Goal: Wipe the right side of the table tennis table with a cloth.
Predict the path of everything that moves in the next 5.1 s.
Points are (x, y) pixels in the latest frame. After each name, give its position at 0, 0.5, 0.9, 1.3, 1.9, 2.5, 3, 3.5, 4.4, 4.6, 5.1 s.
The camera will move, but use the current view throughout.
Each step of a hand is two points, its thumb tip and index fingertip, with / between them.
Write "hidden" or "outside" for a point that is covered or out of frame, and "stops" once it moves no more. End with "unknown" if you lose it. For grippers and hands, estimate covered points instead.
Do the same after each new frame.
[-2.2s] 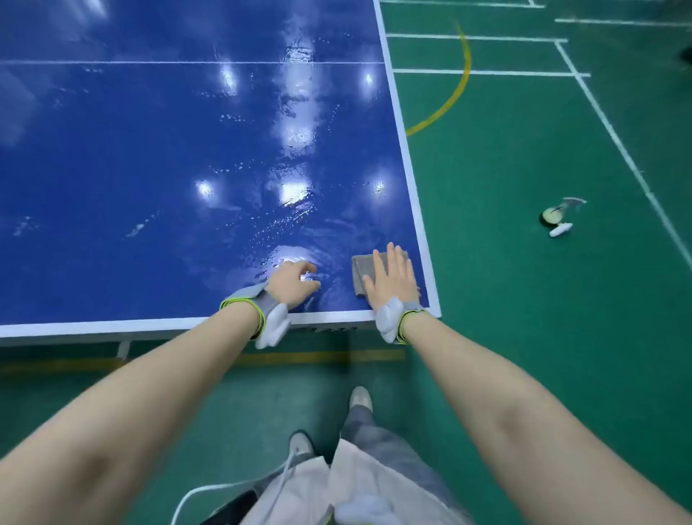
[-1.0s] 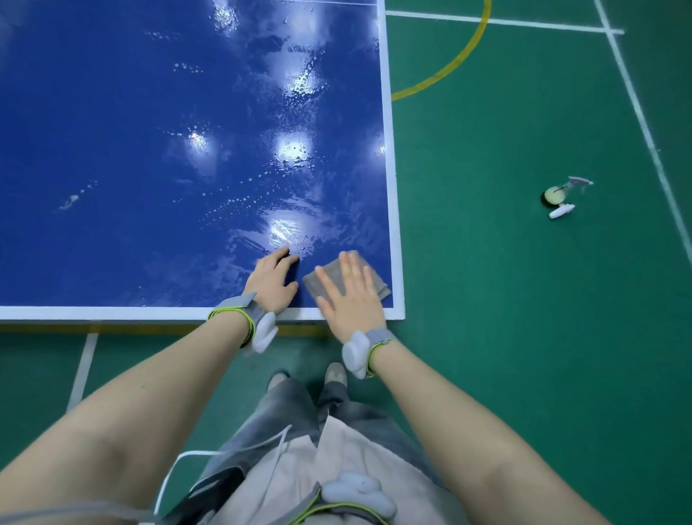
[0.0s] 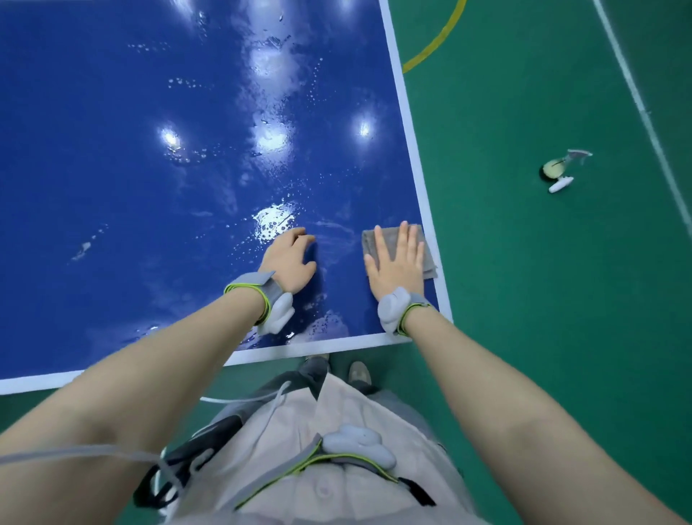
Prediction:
folded gray cloth: (398, 252) (406, 244) (352, 235) (410, 205) (396, 181) (391, 161) (372, 152) (354, 143) (383, 97) (337, 101) (365, 81)
left hand: (311, 257)/(310, 231) (315, 249)/(309, 213) (315, 247)/(310, 211) (316, 246)/(310, 209) (315, 245)/(309, 210) (300, 206)/(298, 190) (286, 164)/(268, 144) (283, 136)/(263, 123) stops
right hand: (369, 256)/(380, 226) (376, 247)/(392, 219) (326, 243)/(341, 227) (387, 207)/(405, 182) (374, 187)/(388, 159) (370, 166)/(381, 138) (354, 163)/(353, 135) (335, 155)/(333, 136) (363, 101)/(379, 76) (318, 113)/(327, 83) (346, 84)/(361, 61)

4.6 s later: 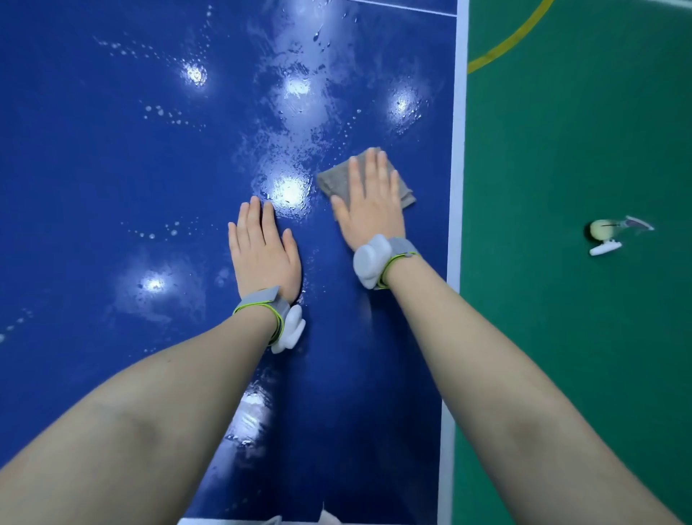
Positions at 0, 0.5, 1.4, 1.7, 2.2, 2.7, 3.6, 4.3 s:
folded gray cloth: (365, 182) (410, 157) (339, 153) (397, 148) (314, 179) (333, 209) (294, 305) (280, 348)
left hand: (281, 230)/(260, 201) (284, 231)/(263, 203) (284, 212)/(268, 189) (284, 213)/(268, 191) (258, 225)/(263, 196) (245, 273)/(247, 241) (237, 323)/(231, 288) (204, 362)/(210, 322)
right hand: (337, 196)/(358, 154) (383, 157)/(411, 127) (309, 167)/(317, 130) (371, 151)/(387, 118) (291, 196)/(289, 159) (304, 221)/(315, 181) (269, 335)/(278, 306) (249, 375)/(266, 338)

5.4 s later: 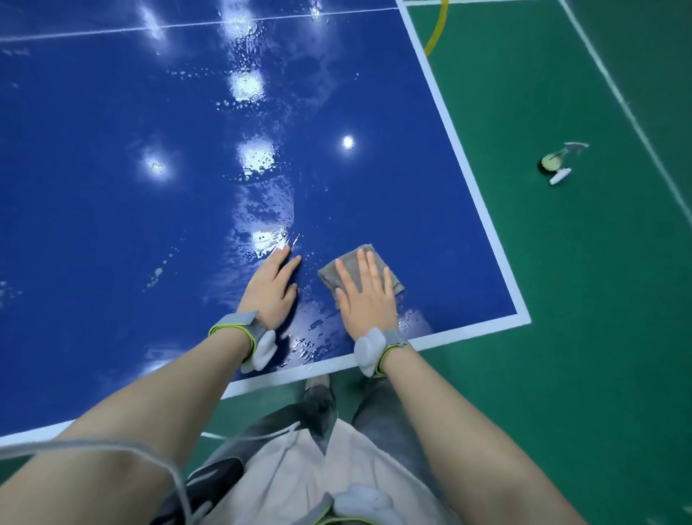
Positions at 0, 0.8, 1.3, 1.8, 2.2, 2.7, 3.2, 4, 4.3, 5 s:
folded gray cloth: (361, 276) (363, 303) (402, 313) (405, 323) (357, 336) (370, 328) (281, 339) (262, 329) (308, 317) (298, 289)
left hand: (291, 279)/(293, 250) (291, 286)/(291, 257) (286, 310)/(282, 280) (278, 341)/(273, 310) (273, 356)/(269, 323) (247, 357)/(238, 321) (217, 331)/(207, 301) (208, 317)/(202, 281) (203, 315)/(202, 281) (207, 302)/(197, 273)
right hand: (344, 291)/(346, 273) (343, 317)/(347, 293) (377, 320)/(386, 291) (383, 332)/(391, 300) (331, 351)/(335, 316) (344, 335)/(357, 305) (252, 361)/(268, 333) (232, 346)/(252, 320) (278, 322)/(299, 294) (273, 300)/(286, 284)

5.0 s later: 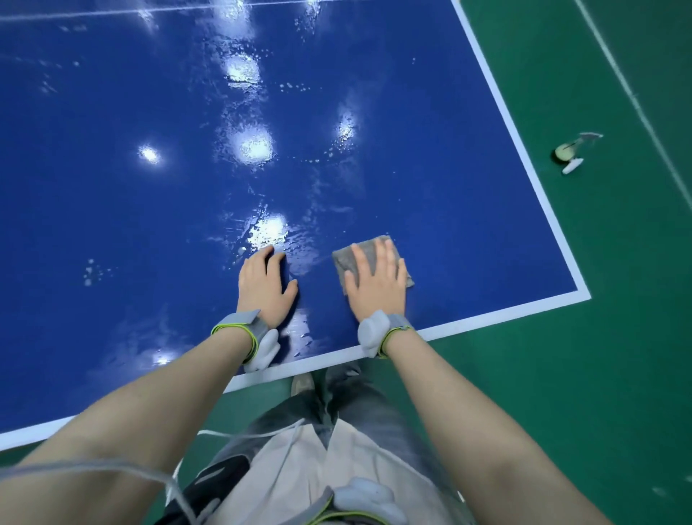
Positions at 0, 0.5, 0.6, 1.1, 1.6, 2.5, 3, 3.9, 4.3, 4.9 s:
folded gray cloth: (373, 265) (343, 245) (338, 245) (376, 204) (370, 181) (374, 152) (321, 160) (375, 108) (333, 108) (345, 87)
left hand: (292, 278)/(279, 250) (296, 251)/(279, 225) (295, 249)/(278, 223) (293, 237)/(273, 213) (295, 211)/(273, 188) (291, 211)/(273, 190) (281, 193)/(265, 174) (288, 144)/(273, 130) (288, 137)/(272, 120) (289, 122)/(270, 102)
right hand: (353, 276)/(358, 261) (322, 258)/(330, 246) (317, 256)/(322, 243) (356, 206)/(366, 179) (355, 187)/(361, 160) (356, 155)/(367, 131) (306, 169)/(305, 144) (359, 114)/(367, 90) (319, 119)/(320, 93) (330, 95)/(336, 69)

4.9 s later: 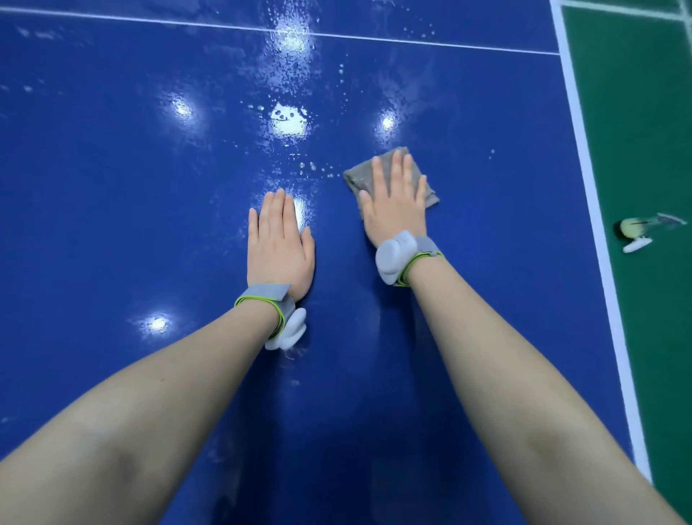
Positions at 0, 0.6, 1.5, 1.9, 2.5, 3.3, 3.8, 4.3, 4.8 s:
folded gray cloth: (390, 182) (413, 157) (327, 153) (392, 158) (374, 185) (362, 240) (295, 307) (279, 351) (330, 371)
left hand: (301, 226)/(281, 192) (305, 211)/(285, 178) (306, 202)/(286, 173) (301, 212)/(291, 180) (255, 268)/(239, 234) (221, 315)/(198, 282) (211, 345)/(189, 310) (192, 365)/(178, 323) (153, 395)/(148, 349)
right hand: (367, 189)/(383, 153) (388, 158)/(407, 125) (302, 170)/(309, 135) (361, 164)/(373, 131) (348, 193)/(354, 159) (335, 252)/(341, 215) (274, 336)/(275, 299) (249, 376)/(262, 338) (295, 376)/(313, 338)

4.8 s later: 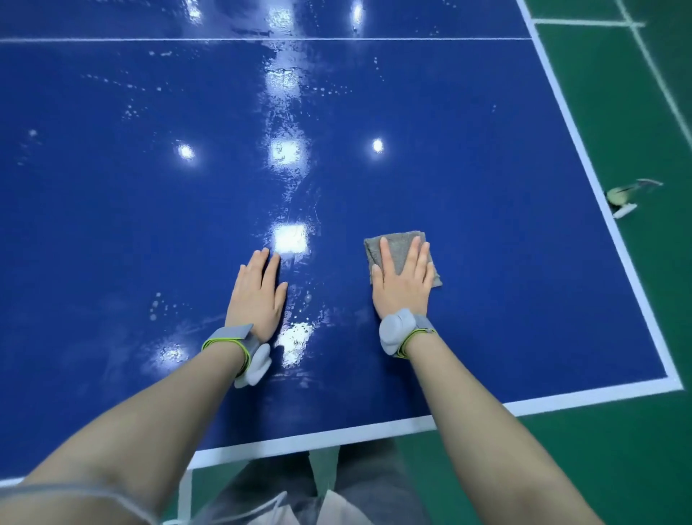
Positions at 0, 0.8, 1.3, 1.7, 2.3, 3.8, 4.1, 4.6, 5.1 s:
folded gray cloth: (401, 260) (390, 308) (338, 328) (344, 351) (384, 391) (320, 412) (214, 425) (254, 404) (210, 388)
left hand: (280, 279)/(271, 250) (262, 306)/(256, 274) (257, 320)/(252, 287) (252, 341)/(245, 308) (247, 381)/(240, 345) (149, 410)/(141, 372) (110, 397)/(88, 363) (108, 376)/(86, 337) (105, 375)/(87, 336)
right hand: (376, 266)/(385, 240) (362, 314)/(375, 286) (320, 342)/(326, 319) (315, 368)/(326, 334) (356, 396)/(371, 354) (289, 410)/(311, 374) (175, 444)/(204, 404) (227, 400)/(249, 364) (172, 406)/(199, 365)

